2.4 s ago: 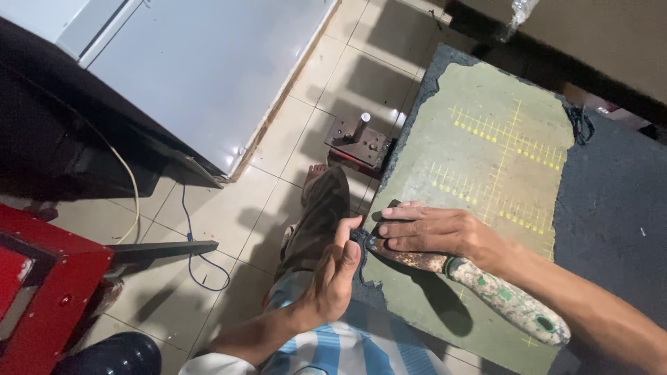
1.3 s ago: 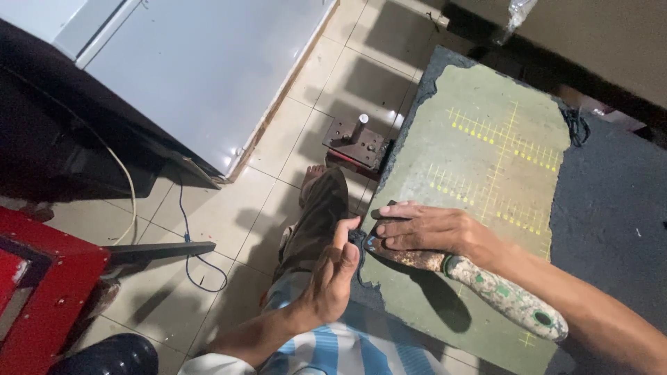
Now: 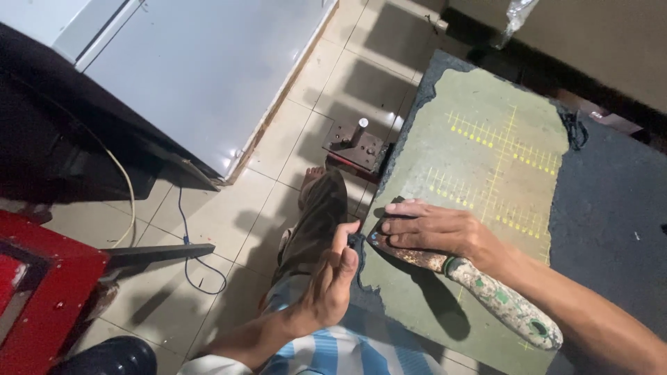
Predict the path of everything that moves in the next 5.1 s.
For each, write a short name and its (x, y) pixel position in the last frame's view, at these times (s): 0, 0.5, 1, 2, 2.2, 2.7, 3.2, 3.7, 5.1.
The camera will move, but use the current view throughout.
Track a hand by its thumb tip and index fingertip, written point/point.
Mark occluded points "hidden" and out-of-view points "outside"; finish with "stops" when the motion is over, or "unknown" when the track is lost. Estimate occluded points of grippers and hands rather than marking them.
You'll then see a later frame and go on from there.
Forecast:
rusty putty knife with paint-caked handle: (462, 273) (460, 271) (457, 270) (455, 273) (446, 272) (456, 276) (535, 233) (460, 173) (429, 176)
left hand: (352, 251)/(363, 225) (352, 250)/(364, 224) (357, 253)/(366, 224) (353, 254)/(364, 222) (357, 257)/(366, 223) (357, 261)/(361, 214) (363, 241)/(366, 233) (359, 239)/(361, 240) (360, 250)/(358, 245)
right hand: (412, 253)/(390, 241) (409, 254)/(385, 240) (411, 248)/(387, 239) (415, 249)/(389, 238) (411, 246)/(381, 234) (409, 257)/(393, 238) (456, 225)/(438, 222) (405, 222)/(412, 225) (401, 222)/(425, 227)

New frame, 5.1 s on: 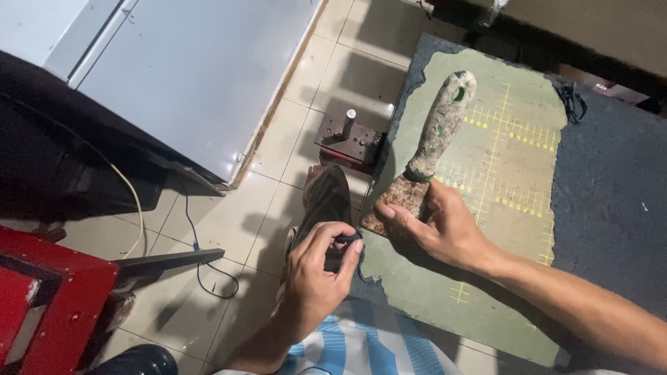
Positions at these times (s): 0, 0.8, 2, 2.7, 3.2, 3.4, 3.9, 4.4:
left hand: (356, 243)/(354, 237) (352, 234)/(355, 236) (352, 239)/(356, 229) (367, 243)/(351, 234) (368, 251)/(358, 243) (361, 252)/(355, 234) (364, 253)/(347, 235) (347, 228)/(349, 221)
right hand: (398, 212)/(422, 215) (398, 211)/(415, 214) (398, 212)/(421, 215) (395, 210)/(424, 213) (394, 209)/(420, 213) (395, 213)/(398, 178) (395, 210)/(422, 213) (396, 214)/(399, 200)

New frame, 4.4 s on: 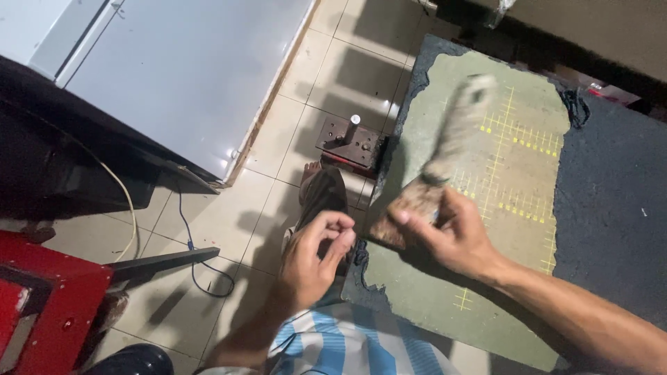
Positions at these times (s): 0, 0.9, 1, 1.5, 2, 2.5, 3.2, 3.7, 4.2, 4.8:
rusty putty knife with paint-caked handle: (439, 166) (468, 155) (466, 153) (459, 155) (465, 157) (464, 157) (461, 156) (464, 160) (463, 157) (432, 171)
left hand: (351, 236)/(352, 228) (361, 230)/(361, 206) (357, 233)/(360, 207) (378, 245)/(347, 236) (380, 234)/(364, 247) (369, 227)/(354, 249) (366, 235)/(348, 236) (365, 231)/(352, 248) (354, 238)/(349, 251) (358, 231)/(349, 234)
right hand: (400, 221)/(402, 206) (429, 192)/(441, 190) (429, 194)/(440, 190) (408, 191)/(421, 185) (414, 193)/(427, 186) (414, 192)/(425, 186) (409, 191)/(421, 185) (411, 194)/(424, 189) (411, 194)/(423, 186) (385, 220)/(396, 207)

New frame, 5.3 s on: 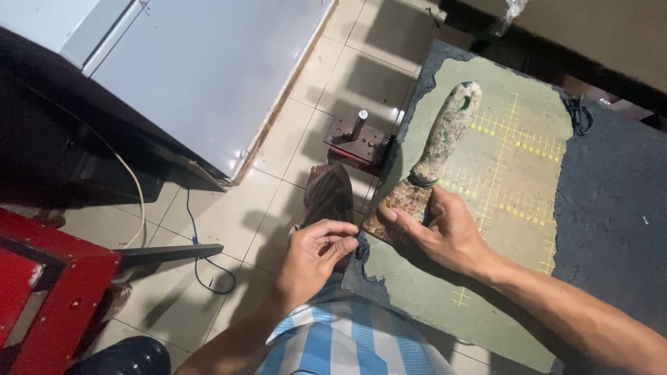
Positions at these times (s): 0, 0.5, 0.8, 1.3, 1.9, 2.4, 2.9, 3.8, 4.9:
rusty putty knife with paint-caked handle: (426, 170) (427, 170) (425, 171) (423, 168) (420, 171) (420, 171) (419, 174) (418, 176) (461, 157)
left hand: (357, 239)/(358, 230) (358, 251)/(357, 239) (355, 250)/(357, 243) (357, 256)/(356, 240) (359, 259)/(357, 242) (359, 259)/(355, 251) (358, 259)/(358, 249) (360, 262)/(357, 251) (357, 232)/(357, 235)
right hand: (394, 218)/(418, 217) (399, 213)/(425, 219) (399, 214)/(421, 220) (399, 213)/(425, 219) (395, 218)/(421, 223) (396, 217)/(427, 224) (393, 222)/(415, 233) (393, 224)/(426, 234) (415, 195)/(426, 206)

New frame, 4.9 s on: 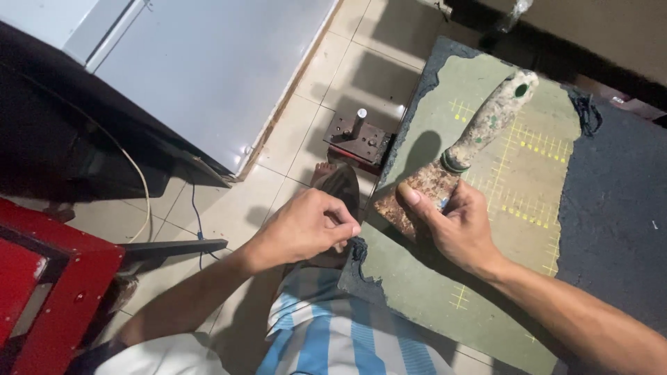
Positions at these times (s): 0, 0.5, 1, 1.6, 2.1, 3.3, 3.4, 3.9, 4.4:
rusty putty knife with paint-caked handle: (460, 155) (455, 157) (455, 156) (411, 170) (415, 169) (414, 172) (411, 172) (417, 171) (417, 177)
left hand: (352, 230)/(352, 234) (356, 236)/(351, 237) (351, 243)/(349, 242) (349, 242)/(351, 244) (354, 253)/(348, 243) (367, 270)/(349, 249) stops
right hand: (413, 194)/(423, 205) (410, 197)/(422, 208) (402, 196)/(415, 211) (377, 219)/(410, 231) (389, 220)/(425, 228) (387, 220)/(380, 217) (386, 221)/(421, 235) (395, 218)/(424, 229) (392, 222)/(433, 233)

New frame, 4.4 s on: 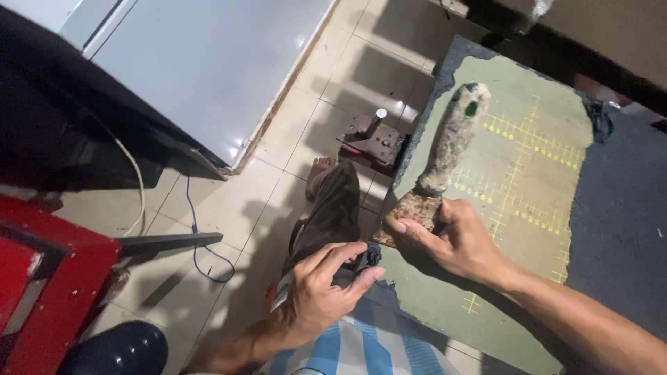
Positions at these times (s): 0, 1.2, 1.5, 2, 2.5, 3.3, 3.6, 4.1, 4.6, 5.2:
rusty putty knife with paint-caked handle: (434, 179) (432, 177) (447, 173) (487, 163) (440, 178) (434, 182) (432, 183) (435, 183) (432, 179) (446, 176)
left hand: (381, 270)/(364, 249) (375, 268)/(360, 246) (363, 256)/(360, 241) (388, 267)/(382, 250) (386, 271)/(379, 255) (389, 272)/(375, 256) (390, 273)/(376, 257) (391, 272)/(374, 258) (391, 272)/(375, 260) (388, 277)/(366, 243)
right hand: (406, 224)/(449, 237) (400, 226)/(399, 229) (406, 222)/(401, 223) (429, 198)/(440, 231) (407, 226)/(426, 241) (404, 228)/(432, 251) (402, 231)/(435, 250) (405, 231)/(437, 251) (399, 226)/(440, 241) (407, 225)/(408, 227)

